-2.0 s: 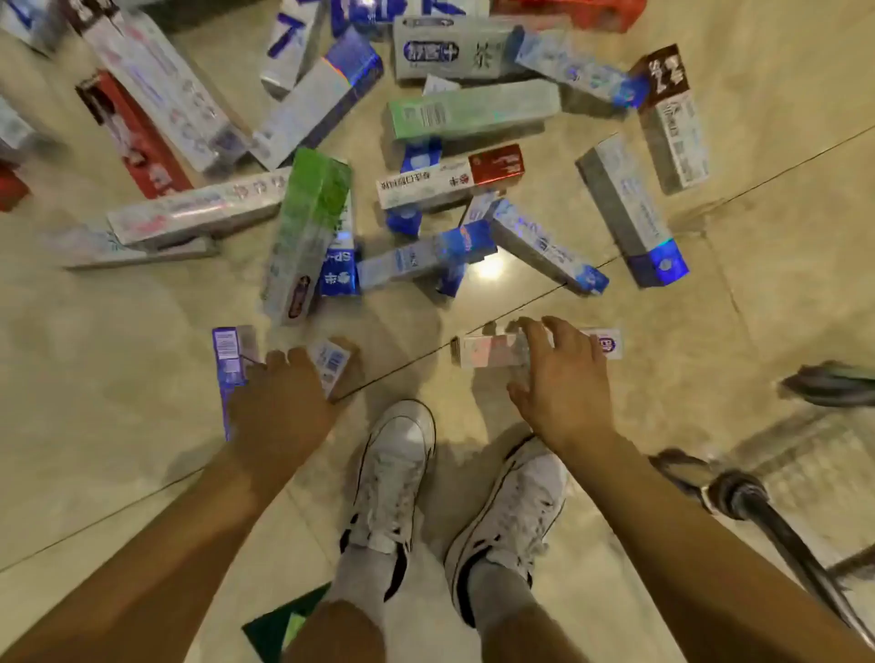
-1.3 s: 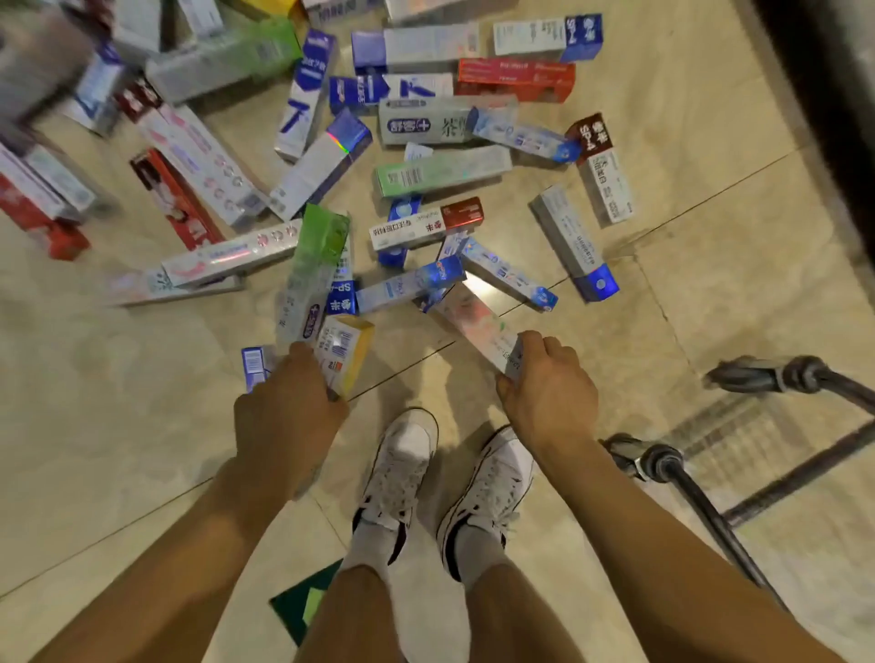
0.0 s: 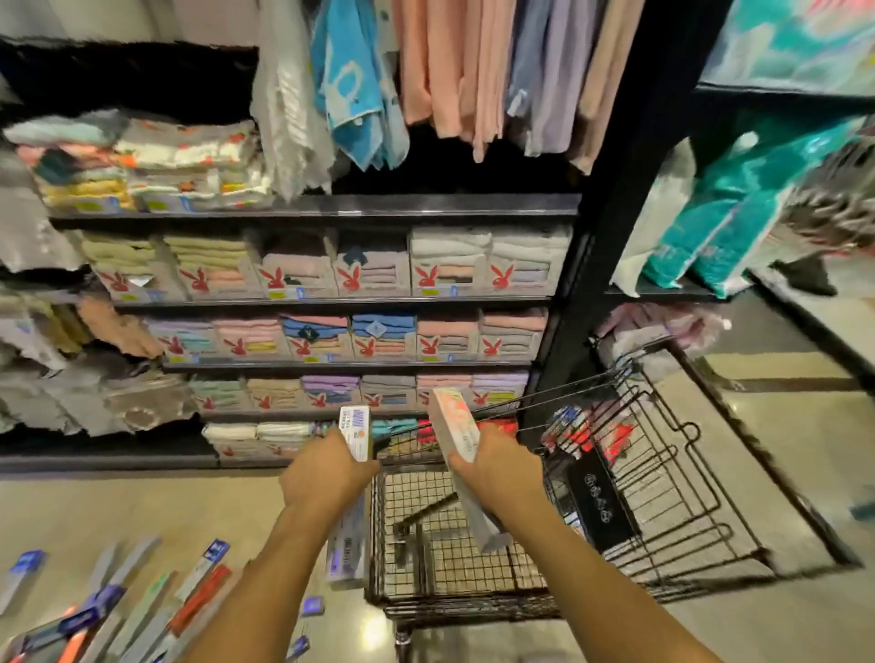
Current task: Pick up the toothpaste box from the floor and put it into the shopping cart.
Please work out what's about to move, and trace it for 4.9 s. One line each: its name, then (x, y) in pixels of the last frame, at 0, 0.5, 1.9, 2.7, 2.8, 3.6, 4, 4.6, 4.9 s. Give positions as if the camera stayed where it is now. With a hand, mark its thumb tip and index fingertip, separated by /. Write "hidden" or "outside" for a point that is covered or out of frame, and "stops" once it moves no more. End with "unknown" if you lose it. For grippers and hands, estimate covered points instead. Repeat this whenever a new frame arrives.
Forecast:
white toothpaste box with yellow side: (351, 492) (497, 448) (468, 501) stops
pink and silver toothpaste box: (469, 468) (603, 445) (544, 489) stops
left hand: (382, 461)/(347, 454) (510, 417)/(482, 418) (477, 487)/(457, 481) (506, 394)/(484, 383) (503, 380)/(481, 368) outside outside outside outside
right hand: (448, 448)/(479, 441) (586, 425)/(611, 426) (535, 491)/(550, 486) (554, 396)/(558, 382) (549, 379)/(551, 361) (142, 562)/(153, 507) (87, 652)/(100, 598) (170, 648)/(178, 615) outside/(228, 651)

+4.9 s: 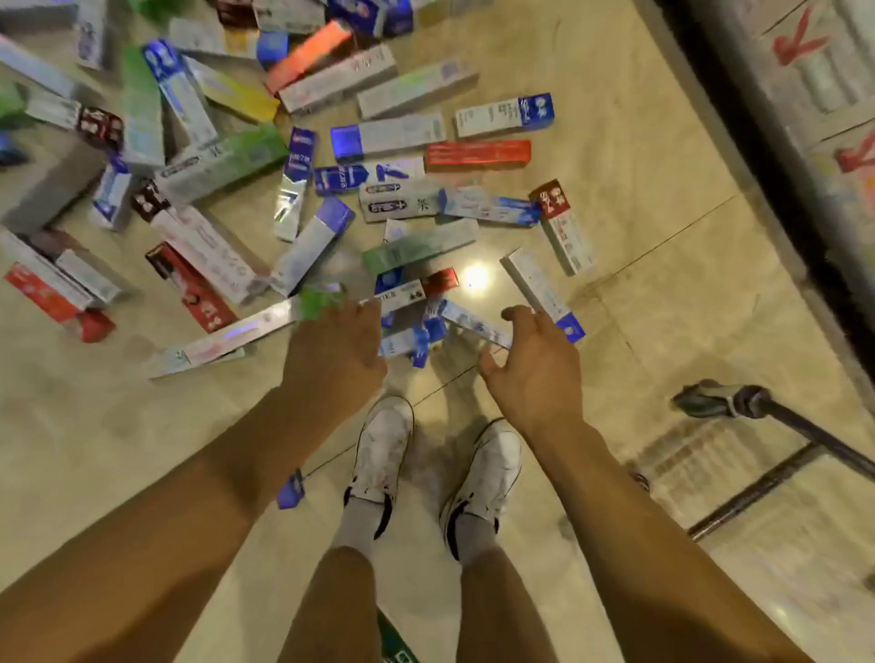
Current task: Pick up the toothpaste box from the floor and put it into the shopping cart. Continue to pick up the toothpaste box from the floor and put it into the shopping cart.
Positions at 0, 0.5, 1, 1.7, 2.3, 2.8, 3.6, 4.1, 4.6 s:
blue Crest toothpaste box: (410, 339) (403, 340) (409, 333) hidden hidden hidden outside outside outside
shiny blue and silver toothpaste box: (477, 325) (480, 326) (493, 328) hidden hidden hidden outside outside outside
left hand: (377, 359)/(366, 309) (391, 366)/(390, 338) (404, 357)/(394, 333) unknown

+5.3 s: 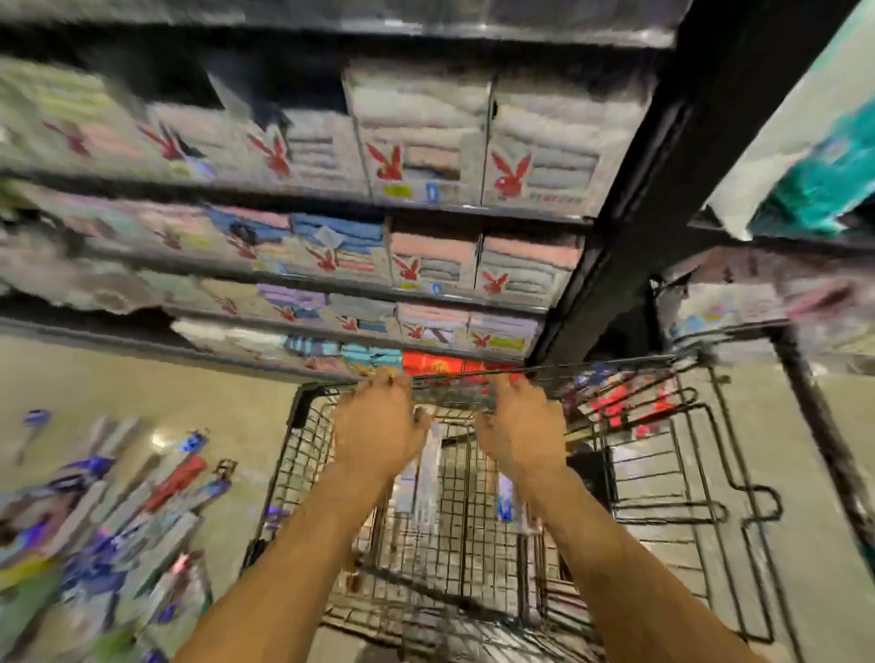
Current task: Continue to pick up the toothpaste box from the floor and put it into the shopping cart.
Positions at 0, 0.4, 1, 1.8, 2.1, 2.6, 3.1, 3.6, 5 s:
white toothpaste box with dark red end: hidden hidden hidden (145, 573) (145, 573) (145, 573) (165, 579) (91, 552) (23, 539)
silver toothpaste box with blue end: (252, 511) (252, 511) (252, 511) (252, 511) (252, 511) (252, 511) (251, 508) (182, 499) (164, 624)
left hand: (423, 406)/(400, 386) (226, 435)/(192, 400) outside outside outside (155, 594)/(146, 576) (169, 589)/(160, 576) (102, 554)/(87, 551) (63, 541)/(41, 485)
right hand: (478, 413)/(495, 385) (332, 382)/(362, 335) outside outside (98, 519)/(112, 491) (216, 525)/(224, 502) (254, 517)/(253, 505) (176, 512)/(185, 498) (124, 613)/(203, 616)

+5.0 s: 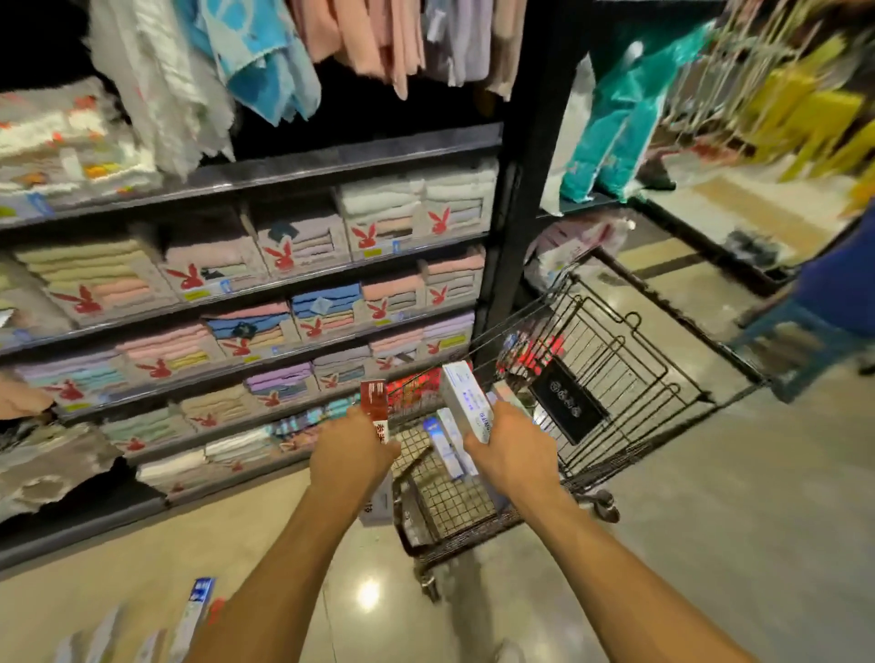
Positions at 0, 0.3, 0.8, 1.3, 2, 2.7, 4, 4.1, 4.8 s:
white toothpaste box with dark red end: (375, 454) (461, 445) (449, 410) (436, 436) (434, 444) hidden hidden hidden hidden
silver toothpaste box with blue end: (477, 431) (559, 419) (524, 377) (504, 407) (497, 417) (498, 426) stops
left hand: (398, 440)/(361, 430) (476, 427)/(439, 420) (460, 393)/(433, 396) (441, 430)/(422, 430) (443, 442)/(422, 442) (459, 379)/(440, 375) outside outside outside
right hand: (464, 428)/(491, 417) (549, 417)/(571, 410) (515, 373)/(532, 370) (504, 411)/(510, 406) (493, 417)/(505, 409) (487, 360)/(490, 351) outside outside outside

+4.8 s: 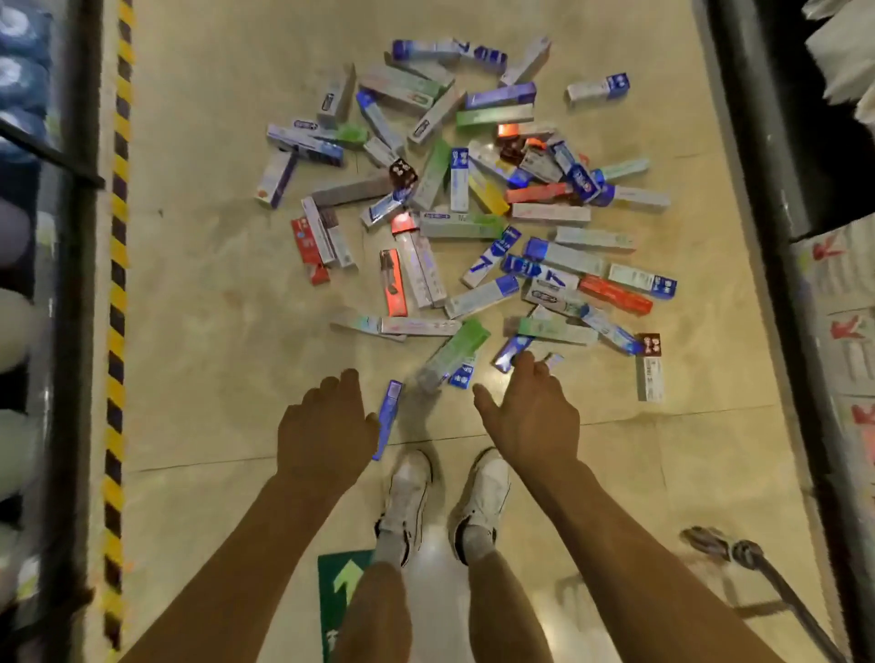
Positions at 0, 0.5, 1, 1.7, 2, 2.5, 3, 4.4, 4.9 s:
dark blue toothpaste box: (386, 420) (386, 420) (388, 415) (388, 397) (392, 356) outside hidden outside outside
bright green and silver toothpaste box: (453, 355) (453, 355) (452, 353) (476, 369) (541, 352) hidden hidden outside outside
left hand: (365, 431)/(344, 401) (388, 412)/(374, 401) (400, 428)/(382, 410) (395, 394)/(378, 379) (411, 346)/(378, 301) unknown
right hand: (479, 383)/(516, 365) (434, 365)/(468, 360) (431, 353)/(472, 350) (460, 383)/(483, 370) (516, 363)/(555, 346) unknown

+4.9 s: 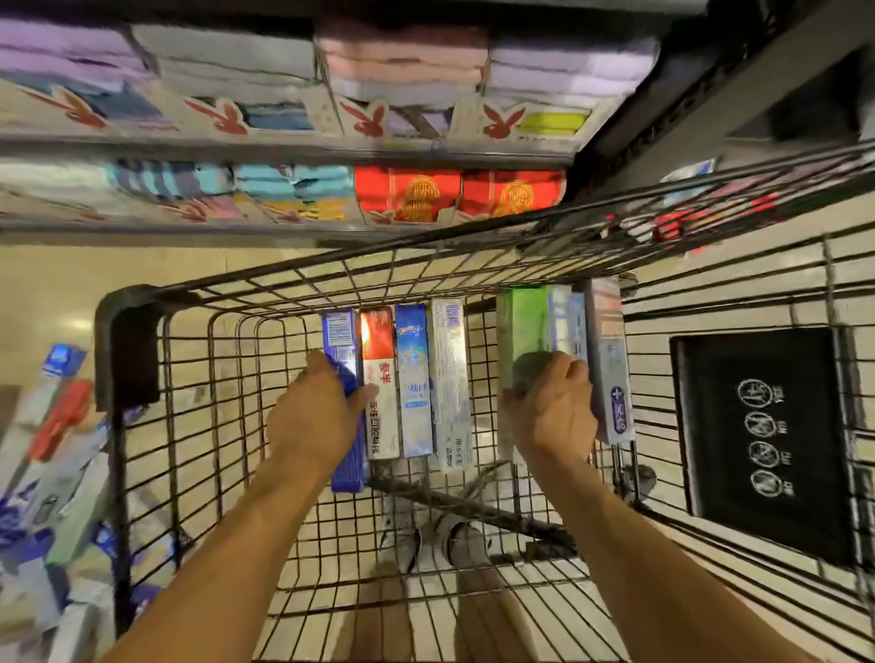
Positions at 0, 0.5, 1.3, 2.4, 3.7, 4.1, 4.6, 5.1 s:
pale green toothpaste box: (84, 510) (84, 510) (84, 510) (84, 510) (86, 504) outside hidden hidden
slim shiny blue toothpaste box: (146, 532) (146, 532) (146, 532) (146, 532) (166, 518) (99, 542) outside hidden
right hand: (511, 388)/(551, 364) (516, 389)/(536, 350) unknown

